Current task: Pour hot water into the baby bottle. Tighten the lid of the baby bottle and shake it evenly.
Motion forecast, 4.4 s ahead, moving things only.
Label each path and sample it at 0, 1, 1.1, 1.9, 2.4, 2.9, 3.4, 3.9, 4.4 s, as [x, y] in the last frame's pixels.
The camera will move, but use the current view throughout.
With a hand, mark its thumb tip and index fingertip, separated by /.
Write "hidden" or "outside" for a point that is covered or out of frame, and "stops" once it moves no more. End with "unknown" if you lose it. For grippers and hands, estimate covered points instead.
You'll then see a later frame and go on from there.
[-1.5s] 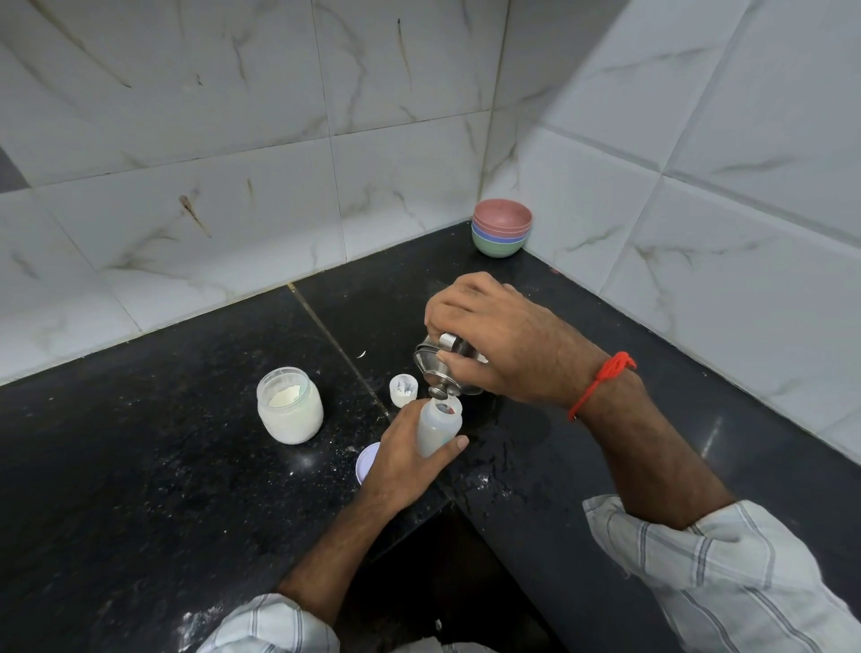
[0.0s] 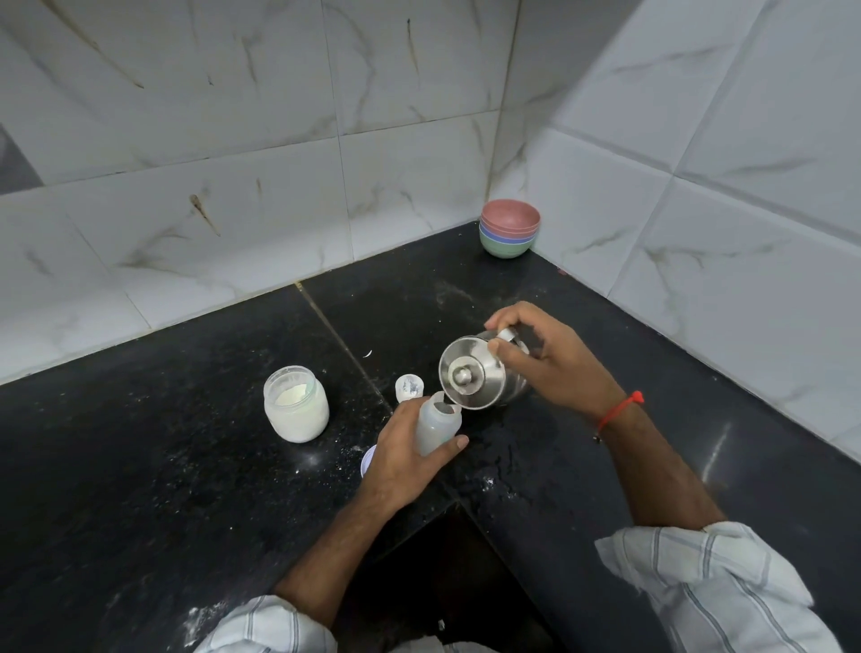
small steel kettle: [482, 370] [526, 398] [536, 395] stops
clear baby bottle: [439, 421] [382, 427] [383, 426] [390, 430] [418, 436] [418, 426] [418, 427] [451, 434] [457, 427]
teal bottle lid with nipple: hidden [431, 431] [431, 431] [436, 392] [433, 403] [425, 387] [435, 395] [486, 398] [492, 389]
left hand: [464, 437]/[441, 403] [411, 440]/[385, 412] [412, 441]/[385, 411] [417, 442]/[392, 406] [448, 445]/[428, 400] [445, 430]/[422, 388] [452, 433]/[430, 390] [477, 451]/[467, 404] [484, 444]/[478, 393]
right hand: [492, 344]/[494, 339] [554, 406]/[556, 409] [558, 404]/[562, 400] [427, 396]/[444, 382] [429, 421]/[429, 385] [467, 397]/[461, 373] [452, 409]/[455, 374] [447, 389]/[445, 378] [451, 379]/[455, 349]

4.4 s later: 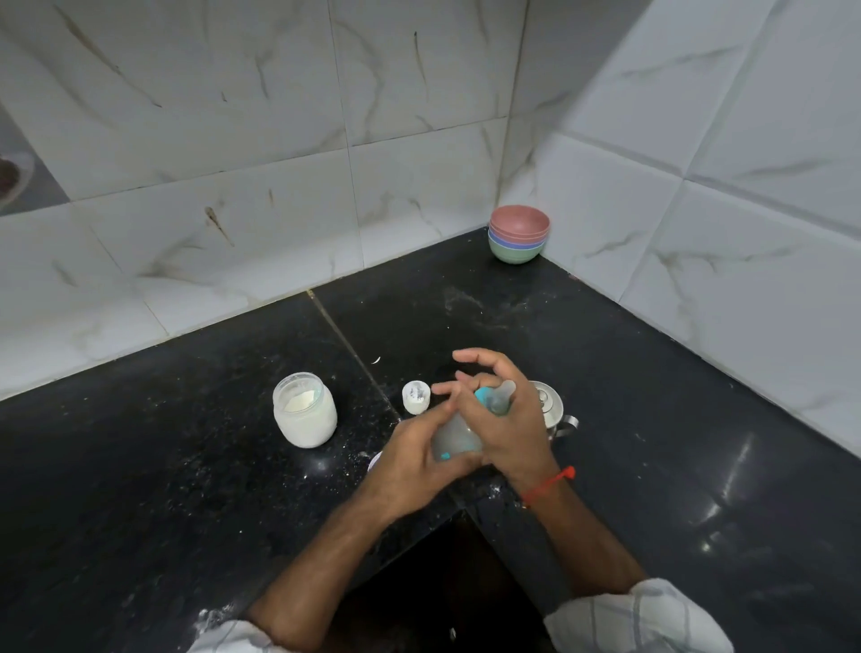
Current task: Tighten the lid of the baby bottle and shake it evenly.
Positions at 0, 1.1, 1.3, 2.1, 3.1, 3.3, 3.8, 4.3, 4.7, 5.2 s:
clear baby bottle: [459, 435] [456, 451] [533, 360] [560, 342] [482, 401] [522, 369] [467, 433] [538, 361] [544, 351] [472, 428]
teal bottle lid with nipple: [492, 397] [476, 398] [584, 361] [602, 349] [529, 365] [582, 366] [497, 380] [582, 351] [588, 349] [505, 370]
left hand: [486, 452]/[481, 400] [459, 449]/[440, 377] [417, 379]/[407, 362] [382, 390]/[403, 381] [390, 390]/[410, 380] [389, 391]/[411, 382] [397, 388]/[419, 379] stops
right hand: [452, 386]/[456, 357] [446, 422]/[473, 350] [578, 344]/[590, 337] [614, 330]/[609, 327] [513, 361]/[537, 338] [561, 345]/[579, 342] [473, 387]/[496, 343] [592, 330]/[590, 330] [589, 329]/[595, 324] [485, 378]/[504, 335]

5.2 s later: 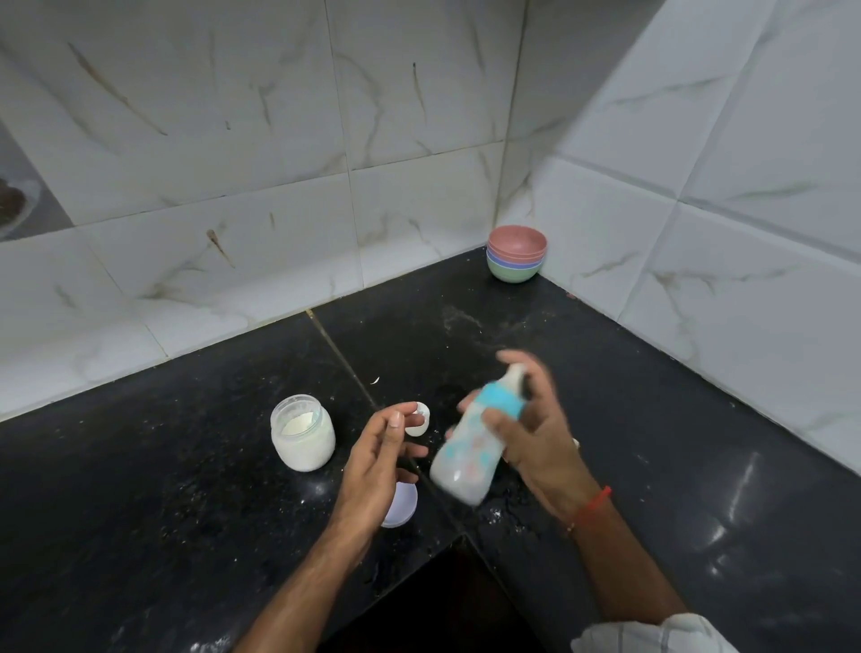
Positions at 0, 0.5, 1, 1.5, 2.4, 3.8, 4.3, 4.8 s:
clear baby bottle: [471, 454] [500, 407] [524, 391] [467, 468] [522, 382] [469, 479] [500, 422] [532, 384]
teal bottle lid with nipple: [503, 394] [550, 371] [584, 379] [488, 412] [582, 366] [484, 421] [547, 380] [593, 374]
right hand: [483, 403]/[502, 358] [537, 367]/[552, 340] [562, 368]/[581, 351] [462, 438]/[484, 368] [566, 354]/[587, 338] [462, 449]/[480, 371] [525, 387]/[551, 342] [548, 366]/[607, 343]

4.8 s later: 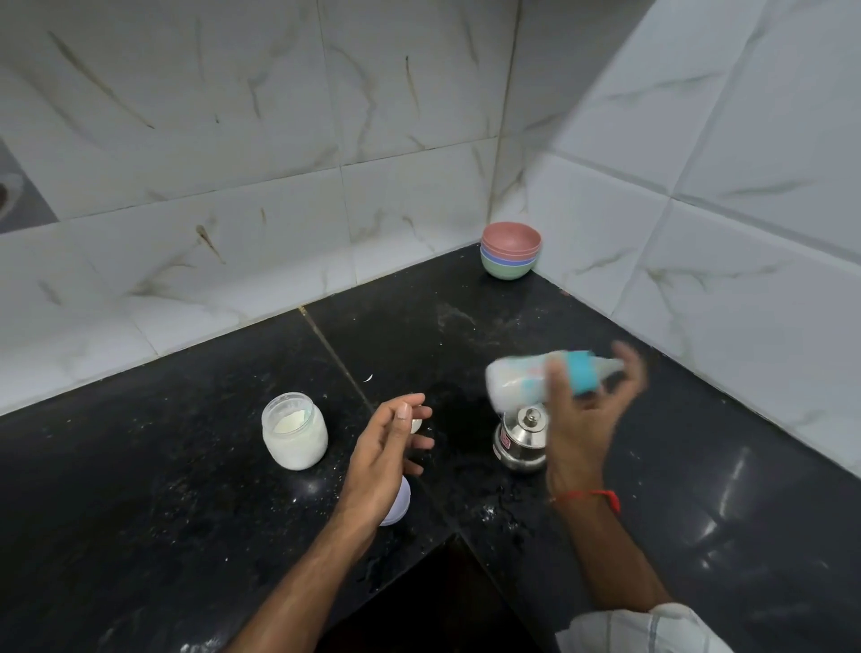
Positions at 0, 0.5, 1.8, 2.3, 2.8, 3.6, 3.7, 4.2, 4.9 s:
clear baby bottle: [525, 381] [487, 427] [478, 387] [475, 444] [489, 365] [468, 421] [468, 431] [483, 409] [485, 422]
teal bottle lid with nipple: [585, 372] [509, 384] [513, 372] [477, 400] [540, 352] [481, 385] [477, 397] [519, 403] [526, 387]
right hand: [541, 363]/[599, 340] [475, 401]/[510, 345] [464, 388]/[509, 334] [443, 425]/[463, 363] [477, 369]/[542, 321] [445, 401]/[479, 340] [441, 413]/[472, 349] [521, 380]/[521, 376] [496, 391]/[538, 348]

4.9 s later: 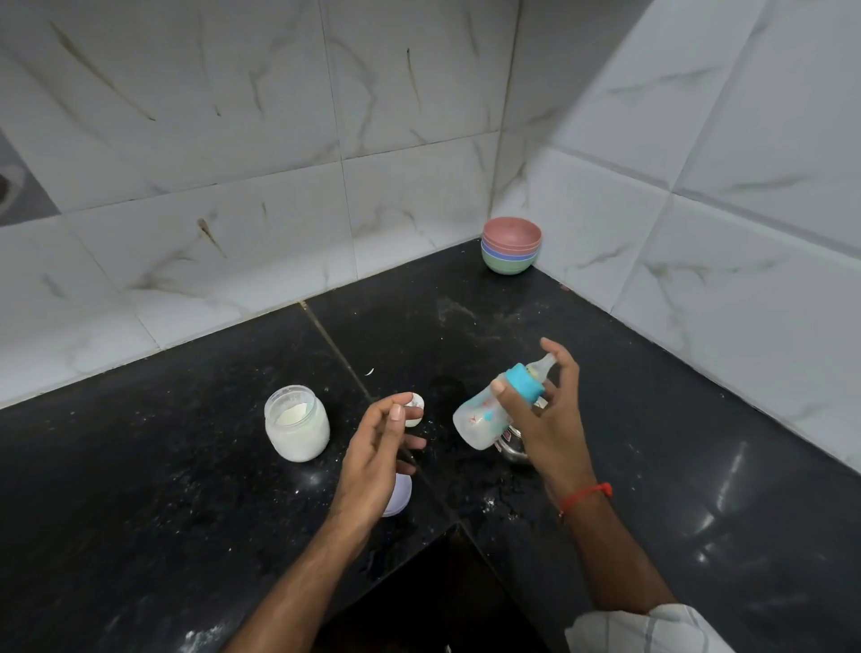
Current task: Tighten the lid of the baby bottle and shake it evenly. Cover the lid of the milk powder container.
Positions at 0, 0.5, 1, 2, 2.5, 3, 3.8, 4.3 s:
clear baby bottle: [487, 413] [477, 361] [431, 342] [429, 361] stops
teal bottle lid with nipple: [527, 380] [493, 329] [435, 314] [430, 336] stops
milk powder jar: [296, 423] [296, 423] [296, 423] [298, 423] [316, 419] [399, 444] [404, 450] [412, 461]
lavender jar lid: [398, 494] [398, 494] [398, 494] [381, 490] [399, 462] [416, 406] [419, 418] [434, 446]
left hand: [397, 410]/[413, 397] [379, 406]/[393, 394] [308, 386]/[324, 375] [317, 447]/[264, 400] [344, 437]/[297, 398] [415, 483]/[384, 407] [424, 487]/[396, 408] [423, 507]/[412, 415]
right hand: [498, 383]/[539, 341] [470, 337]/[487, 315] [423, 331]/[435, 297] [364, 521]/[357, 459] [374, 486]/[383, 437] [398, 423]/[422, 401] [415, 444]/[426, 421] [445, 478]/[408, 418]

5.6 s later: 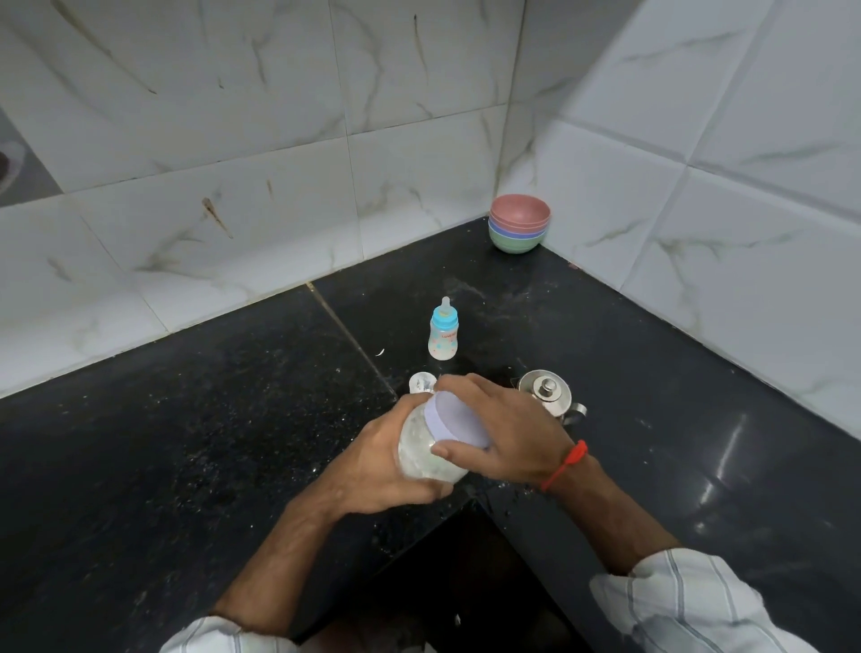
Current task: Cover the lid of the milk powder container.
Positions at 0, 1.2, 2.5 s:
milk powder jar: [429, 444] [423, 416] [394, 347]
lavender jar lid: [456, 421] [437, 388] [392, 330]
left hand: [445, 491]/[448, 403] [452, 452]/[421, 374] [419, 373]/[345, 329]
right hand: [433, 441]/[437, 383] [438, 393]/[436, 355] [467, 387]/[470, 353]

